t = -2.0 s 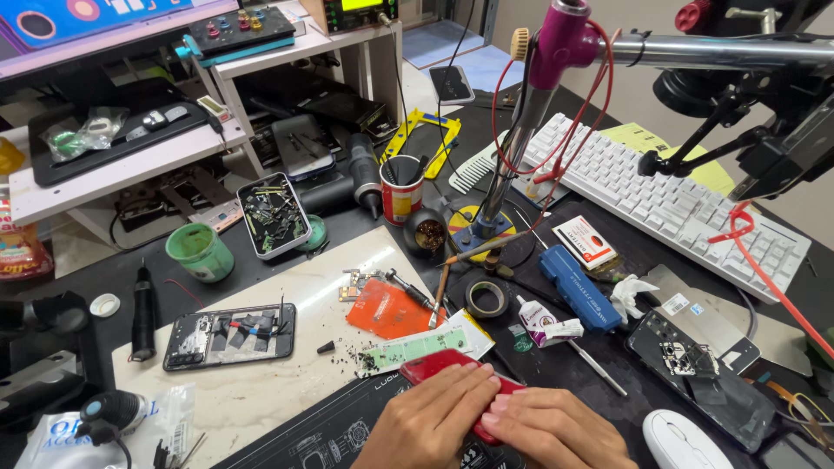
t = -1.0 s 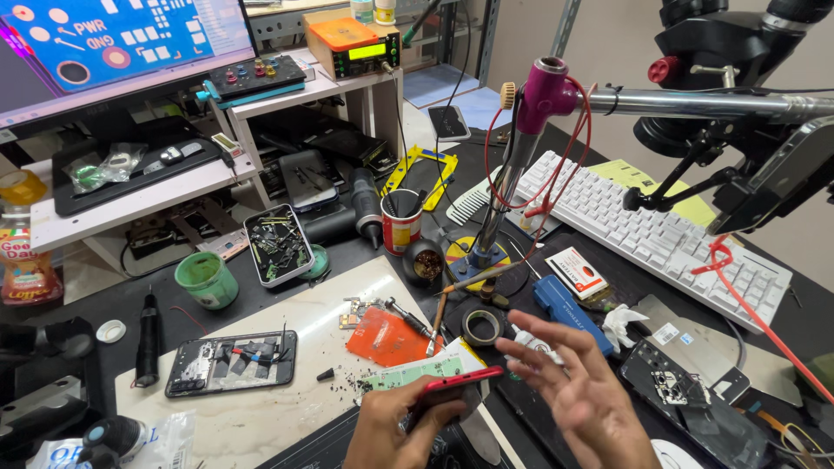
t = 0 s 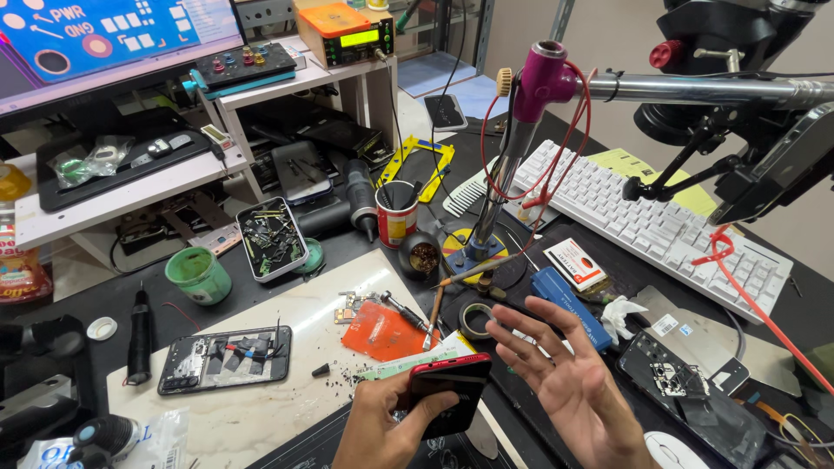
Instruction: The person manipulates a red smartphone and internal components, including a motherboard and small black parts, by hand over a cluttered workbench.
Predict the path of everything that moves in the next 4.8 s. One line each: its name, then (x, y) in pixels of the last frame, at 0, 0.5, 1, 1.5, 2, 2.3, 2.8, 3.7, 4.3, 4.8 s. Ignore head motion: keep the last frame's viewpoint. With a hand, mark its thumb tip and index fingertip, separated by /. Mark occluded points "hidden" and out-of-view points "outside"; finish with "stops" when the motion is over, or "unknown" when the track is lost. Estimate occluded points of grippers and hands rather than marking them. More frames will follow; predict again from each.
red smartphone: (447, 395) (448, 396) (450, 402) (449, 398) (446, 398) (465, 403) (482, 417) (468, 396) (442, 401) (413, 387)
left hand: (447, 400)/(453, 378) (449, 402)/(455, 377) (451, 406)/(457, 379) (450, 403)/(454, 382) (450, 400)/(454, 382) (466, 423)/(471, 395) (472, 429)/(483, 400) (460, 415)/(465, 386) (446, 406)/(448, 372) (419, 384)/(421, 366)
right hand: (595, 366)/(529, 302) (600, 347)/(529, 303) (589, 329)/(520, 307) (611, 345)/(564, 320) (545, 373)/(538, 322) (494, 423)/(510, 356) (502, 428)/(507, 400) (499, 420)/(492, 371) (533, 389)/(527, 356) (583, 396)/(579, 388)

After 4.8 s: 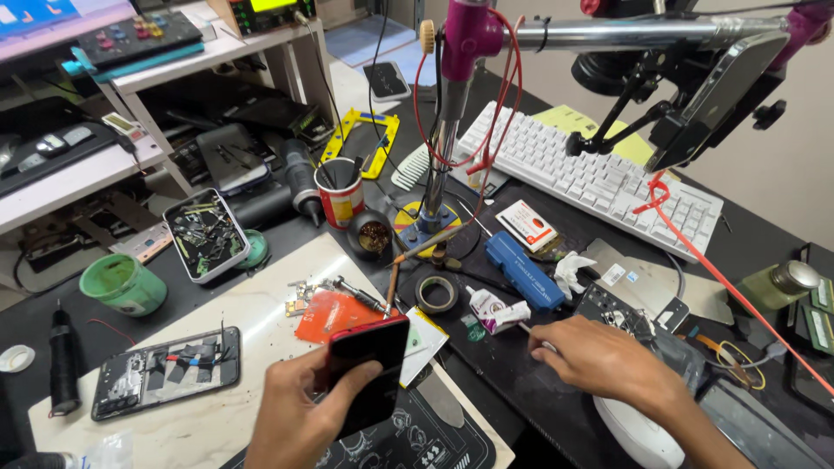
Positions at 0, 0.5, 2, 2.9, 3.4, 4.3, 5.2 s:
red smartphone: (366, 375) (277, 346) (155, 325) (199, 330) (422, 392) (429, 384) (482, 406)
left hand: (372, 372)/(373, 352) (283, 339)/(288, 323) (157, 309)/(163, 289) (206, 328)/(205, 302) (441, 413)/(451, 383) (403, 362)/(410, 348) (508, 422)/(528, 377)
right hand: (539, 356)/(535, 349) (460, 396)/(430, 370) (282, 468)/(253, 439) outside/(370, 453) (513, 386)/(485, 408) (485, 411)/(482, 413) (544, 410)/(540, 426)

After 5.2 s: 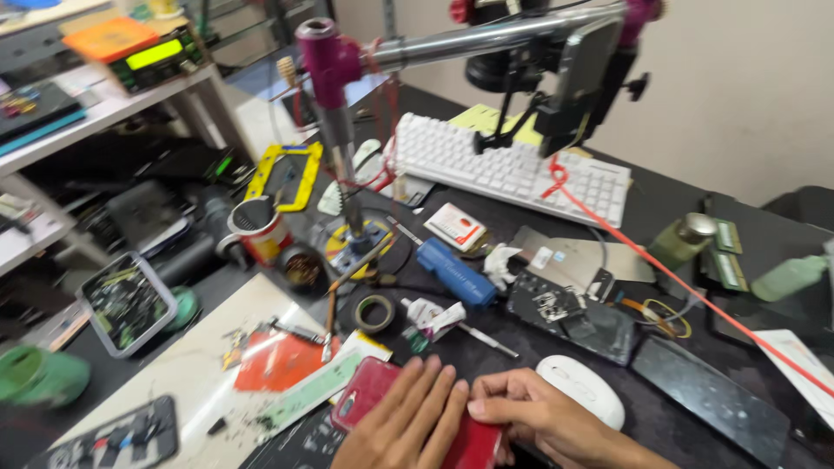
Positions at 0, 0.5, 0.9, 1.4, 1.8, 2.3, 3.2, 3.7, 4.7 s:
red smartphone: (417, 417) (444, 396) (403, 432) (409, 459) (405, 460) (435, 441) (466, 339) (439, 325) (425, 327)
metallic phone display panel: (564, 264) (564, 264) (564, 264) (564, 264) (564, 264) (564, 264) (548, 258) (554, 255) (560, 265)
left hand: (445, 427)/(455, 378) (463, 406)/(466, 376) (427, 438)/(434, 406) outside/(419, 429) outside/(418, 437) (452, 455)/(466, 424) (481, 323)/(490, 310) (453, 306)/(464, 300) (437, 310)/(450, 294)
right hand: (476, 406)/(477, 423) (532, 410)/(536, 361) (514, 445)/(494, 402) (459, 459)/(447, 431) (453, 464)/(447, 457) (545, 463)/(528, 441) (569, 267)/(565, 244) (565, 256)/(571, 230) (520, 322)/(496, 279)

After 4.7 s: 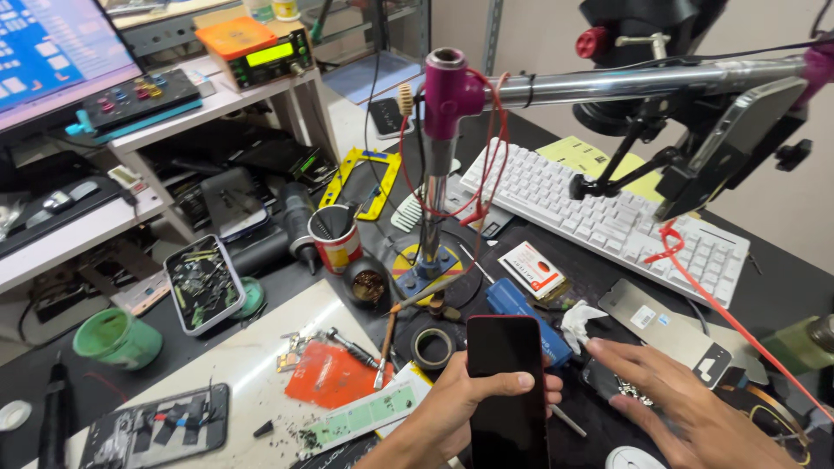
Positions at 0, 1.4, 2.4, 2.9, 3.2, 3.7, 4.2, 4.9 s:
red smartphone: (507, 395) (521, 380) (414, 341) (404, 291) (388, 262) (244, 328) (244, 371) (305, 453)
flat white battery with yellow edge: (405, 395) (405, 395) (405, 395) (405, 395) (405, 395) (397, 431) (390, 424) (388, 427)
left hand: (527, 382)/(539, 361) (537, 368)/(555, 346) (423, 327)/(448, 292) (411, 270)/(429, 237) (389, 239)/(412, 206) (244, 308)/(279, 266) (248, 349)/(282, 315) (323, 428)/(343, 403)
right hand: (612, 406)/(588, 348) outside outside outside outside (358, 437)/(348, 405) (378, 425)/(358, 385) (461, 460)/(448, 406)

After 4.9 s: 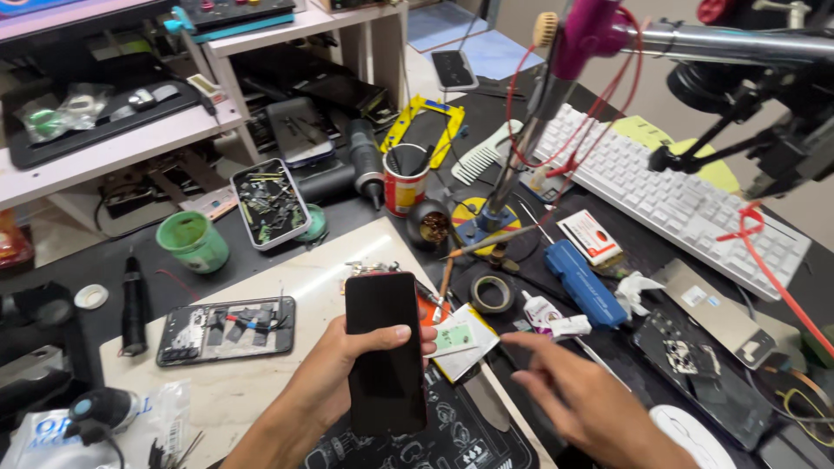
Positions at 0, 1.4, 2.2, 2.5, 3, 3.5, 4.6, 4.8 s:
red smartphone: (384, 353) (490, 369) (489, 373) (491, 371) (489, 375) (497, 384) (514, 394) (495, 376)
white and purple glue tube: (553, 319) (553, 319) (553, 319) (553, 319) (553, 319) (558, 320) (564, 376) (567, 335)
left hand: (407, 333)/(417, 318) (516, 352)/(518, 341) (515, 354)/(518, 341) (516, 353)/(518, 341) (514, 358)/(518, 344) (523, 367)/(530, 355) (542, 392)/(547, 368) (522, 365)/(523, 344)
right hand: (520, 384)/(509, 338) (597, 403)/(589, 377) (604, 392)/(594, 364) (589, 402)/(585, 384) (601, 387)/(579, 341) (595, 359)/(583, 321) (565, 388)/(565, 372) (585, 372)/(586, 351)

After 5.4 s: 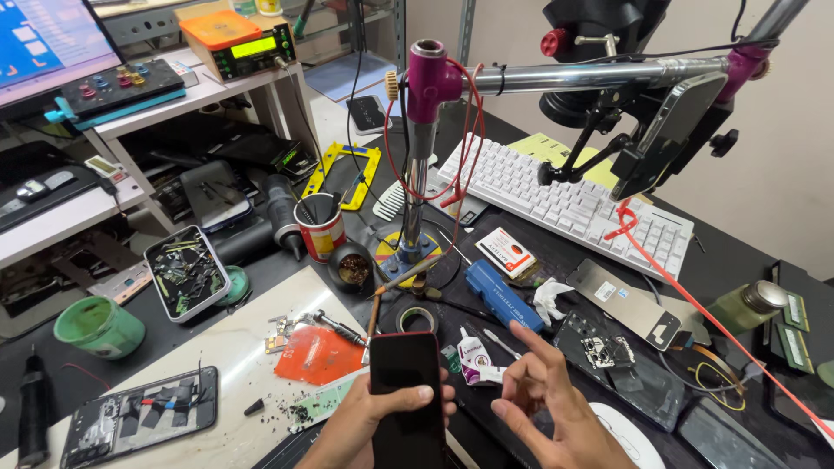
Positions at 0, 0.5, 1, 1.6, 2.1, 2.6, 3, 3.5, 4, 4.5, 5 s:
red smartphone: (407, 404) (358, 404) (368, 406) (377, 410) (379, 413) (370, 406) (365, 398) (362, 404) (370, 410) (349, 444) outside
white and purple glue tube: (477, 361) (477, 361) (477, 361) (477, 361) (477, 361) (477, 361) (477, 361) (477, 361) (476, 357) (392, 403) (206, 426)
left hand: (429, 393)/(437, 375) (374, 375)/(380, 358) (386, 383)/(397, 367) (397, 392)/(407, 376) (399, 394)/(409, 380) (387, 390)/(400, 371) (386, 385)/(394, 367) (382, 382)/(390, 368) (390, 395)/(400, 375) (364, 434)/(385, 405) outside/(182, 431)
right hand: (495, 410)/(509, 322) outside outside outside outside (465, 454)/(497, 400) (472, 457)/(457, 454) outside/(459, 468) (492, 389)/(494, 369) (421, 433)/(404, 412) (270, 403)/(257, 391)

